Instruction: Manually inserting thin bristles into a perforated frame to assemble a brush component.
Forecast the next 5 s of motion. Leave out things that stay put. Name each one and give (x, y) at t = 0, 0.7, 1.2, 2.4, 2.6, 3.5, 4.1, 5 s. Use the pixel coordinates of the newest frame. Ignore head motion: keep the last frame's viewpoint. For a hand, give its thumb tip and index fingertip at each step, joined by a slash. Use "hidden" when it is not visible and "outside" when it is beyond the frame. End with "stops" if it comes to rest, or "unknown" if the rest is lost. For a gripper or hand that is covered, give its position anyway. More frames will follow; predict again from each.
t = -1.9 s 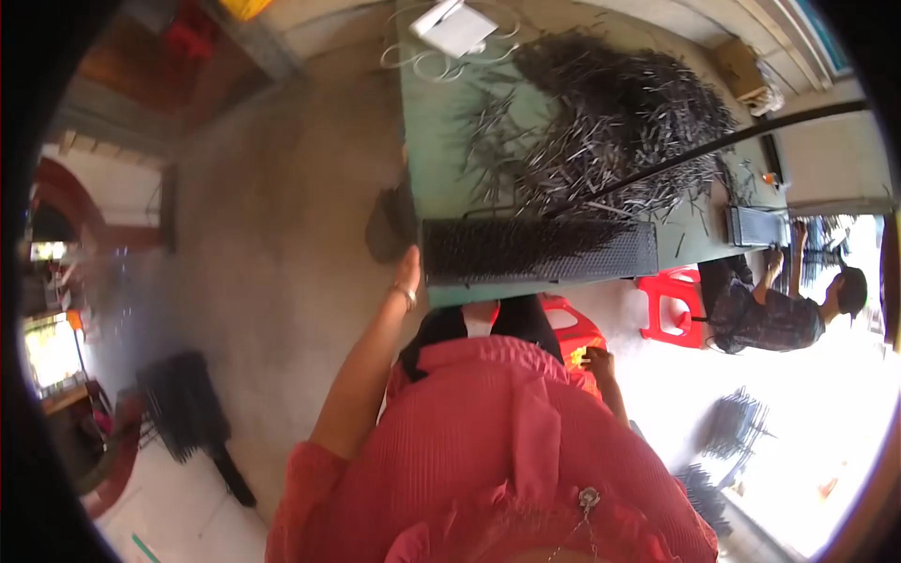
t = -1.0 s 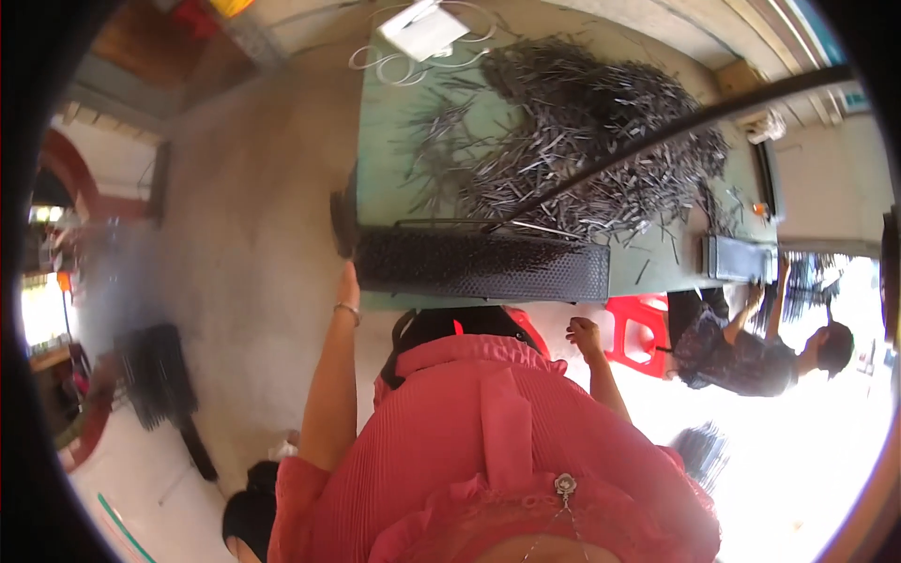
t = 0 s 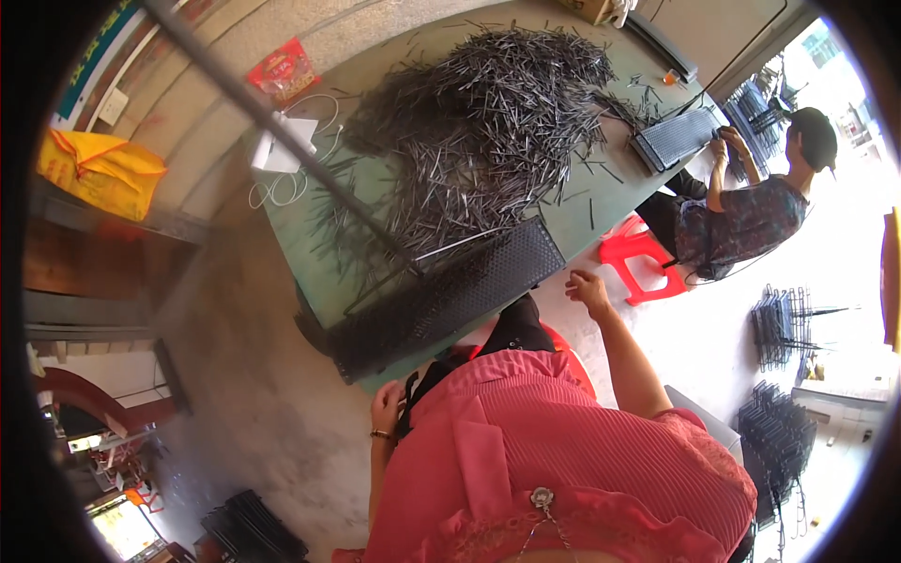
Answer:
red plastic stool: (556, 352) (556, 352) (556, 352) (556, 352) (556, 352) (528, 402) (512, 385) (496, 337)
left hand: (395, 389)/(393, 383) (453, 226)/(427, 224) (451, 210)/(404, 214) (516, 332)/(516, 324) (512, 338)/(511, 333) (523, 355)/(518, 347) (512, 343)/(507, 335) (433, 374)/(429, 369)
right hand: (573, 276)/(569, 273) (539, 212)/(537, 219) (506, 208)/(510, 221) (565, 218)/(556, 221) (593, 263)/(587, 267) (600, 366)/(594, 368) (595, 343)/(589, 344) (591, 281)/(588, 279)

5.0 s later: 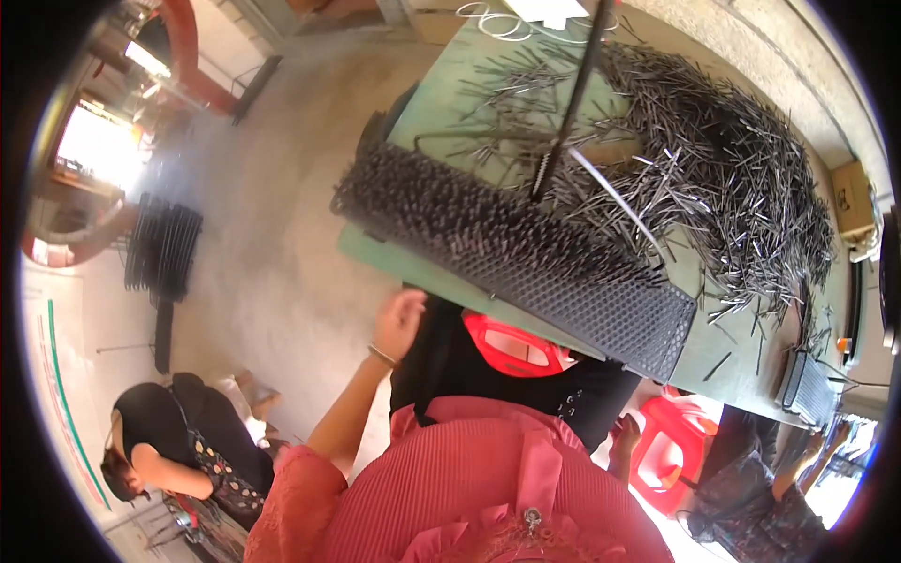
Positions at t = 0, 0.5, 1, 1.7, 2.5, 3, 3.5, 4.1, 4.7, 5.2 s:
black perforated frame with long hooked rod: (518, 259) (518, 259) (530, 263) (524, 279) (486, 310) (475, 343) (475, 349) (480, 334) (469, 342) (548, 315)
loose pile of thin black bristles: (690, 162) (690, 162) (690, 162) (690, 162) (690, 162) (700, 196) (683, 168) (684, 163) (704, 169) (771, 222)
left hand: (417, 308)/(420, 299) (312, 195)/(326, 188) (322, 189)/(331, 195) (307, 212)/(312, 214) (301, 217)/(308, 211) (291, 235)/(301, 228) (285, 248)/(294, 245) (294, 233)/(312, 234) (292, 237)/(299, 228) (317, 209)/(336, 205)
right hand: (627, 418)/(627, 412) (696, 406)/(699, 398) (682, 354)/(672, 349) (673, 376)/(667, 377) (660, 301)/(668, 249) (603, 248)/(592, 212) (588, 170)/(587, 137) (519, 161)/(516, 151) (624, 204)/(622, 192) (694, 349)/(689, 320)

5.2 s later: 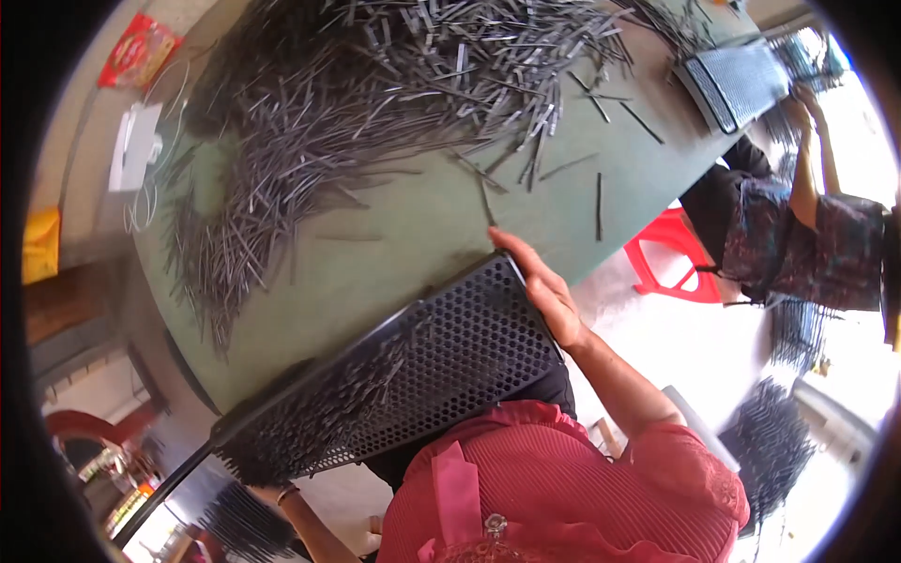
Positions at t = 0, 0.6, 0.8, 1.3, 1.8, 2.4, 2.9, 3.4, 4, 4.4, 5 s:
black perforated frame with long hooked rod: (394, 377) (396, 360) (398, 361) (398, 357) (399, 360) (397, 317) (367, 338) (338, 363) (387, 279) (402, 305) (416, 307)
loose pile of thin black bristles: (387, 84) (387, 84) (397, 51) (359, 42) stops
left hand: (246, 466)/(248, 445) (243, 466)/(241, 446) (246, 469)/(244, 449) (245, 463)/(244, 444) (231, 449)/(235, 430) (247, 466)/(248, 450) (234, 438)/(246, 412) (239, 441)/(244, 405) (199, 407)/(191, 384) (246, 287)/(203, 228) (250, 273)/(217, 234)
right hand: (531, 284)/(503, 237) (489, 185)/(522, 125) (418, 125)/(447, 75) (489, 166)/(487, 142) (590, 252)/(543, 226) (558, 185)/(497, 174) (584, 165)/(556, 149) (635, 210)/(603, 201) (639, 224)/(607, 210) (639, 246)/(605, 223) (645, 249)/(615, 224)

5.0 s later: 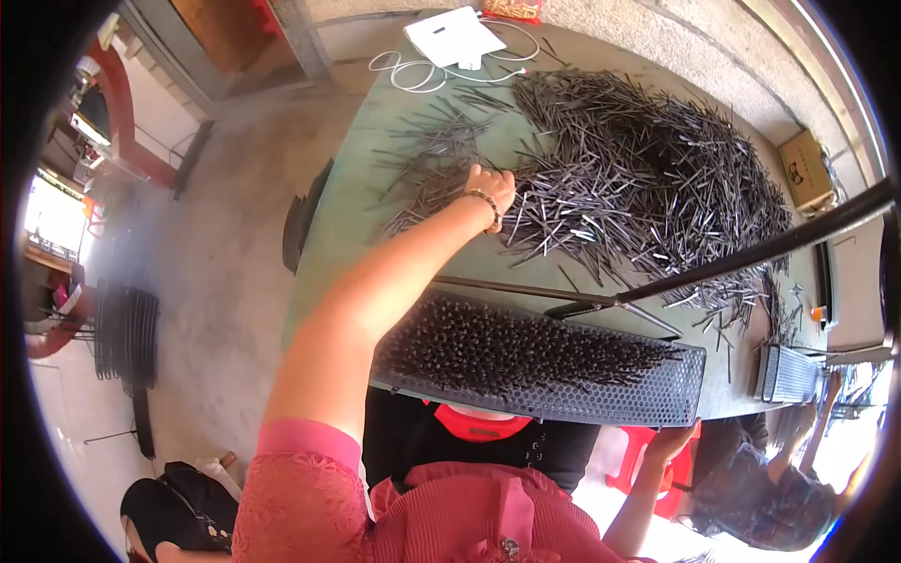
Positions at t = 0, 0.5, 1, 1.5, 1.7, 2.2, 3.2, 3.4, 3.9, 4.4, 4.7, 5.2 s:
black perforated frame with long hooked rod: (528, 360) (528, 364) (525, 359) (528, 366) (527, 366) (530, 366) (528, 364) (525, 350) (532, 315) (529, 301) (528, 298) (513, 290)
bundle of thin black bristles: hidden (470, 182) (386, 144) (379, 163) (387, 177) (401, 176) (409, 148) (410, 128) (433, 219) (431, 438) (454, 435) (518, 431)
left hand: (490, 229)/(498, 180) (482, 190)/(479, 173) (413, 150)/(405, 147) (406, 166)/(381, 143) (408, 183)/(385, 155) (419, 178)/(407, 163) (424, 155)/(420, 154) (428, 108)/(428, 121) (467, 210)/(468, 230) (449, 448)/(460, 438) (472, 448)/(482, 434) (538, 442)/(544, 424)
right hand: (696, 422)/(689, 400) (693, 422)/(689, 403) (695, 421)/(692, 405) (695, 425)/(692, 410) (696, 424)/(693, 408) (696, 424)/(692, 410) (696, 424)/(692, 410) (695, 417)/(691, 402) (700, 400)/(692, 384) (699, 395)/(692, 378) (690, 392)/(694, 374) (687, 366)/(679, 350)

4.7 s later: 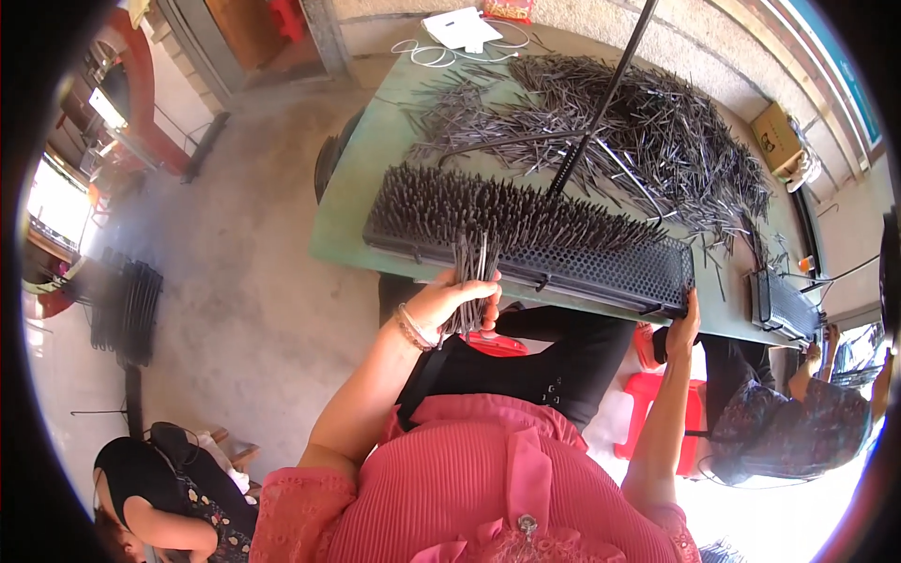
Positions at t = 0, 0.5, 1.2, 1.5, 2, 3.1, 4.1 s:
bundle of thin black bristles: (473, 279) (530, 292) (561, 286) (554, 287) (575, 291) (603, 299) (614, 296)
single thin black bristle: hidden hidden hidden hidden hidden (652, 272) (675, 226)
left hand: (491, 286)/(498, 282) (550, 300)/(554, 289) (580, 285)/(579, 293) (573, 291)/(574, 281) (591, 297)/(589, 287) (621, 303)/(616, 306) (631, 299)/(629, 299)
right hand: (686, 298)/(687, 283) (679, 277)/(669, 268) (638, 290)/(644, 258) (569, 324)/(569, 282) (580, 315)/(578, 295) (667, 260)/(662, 254) (681, 220)/(677, 213)

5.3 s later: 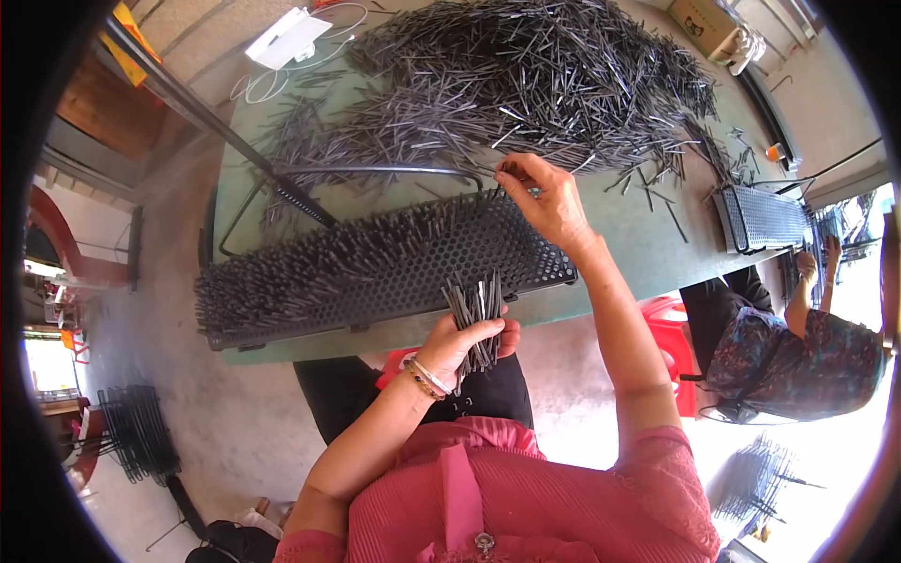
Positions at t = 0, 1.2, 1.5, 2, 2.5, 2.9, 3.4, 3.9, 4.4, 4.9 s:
single thin black bristle: hidden hidden hidden hidden hidden hidden (501, 297) (513, 286) (539, 240) (518, 190)
right hand: (503, 180)/(505, 164) (501, 183)/(496, 167) (502, 184)/(498, 170) (499, 183)/(498, 171) (528, 199)/(529, 185) (505, 284)/(507, 290) (505, 289)/(503, 290) (517, 279)/(512, 272) (548, 232)/(544, 220) (534, 175)/(535, 164)

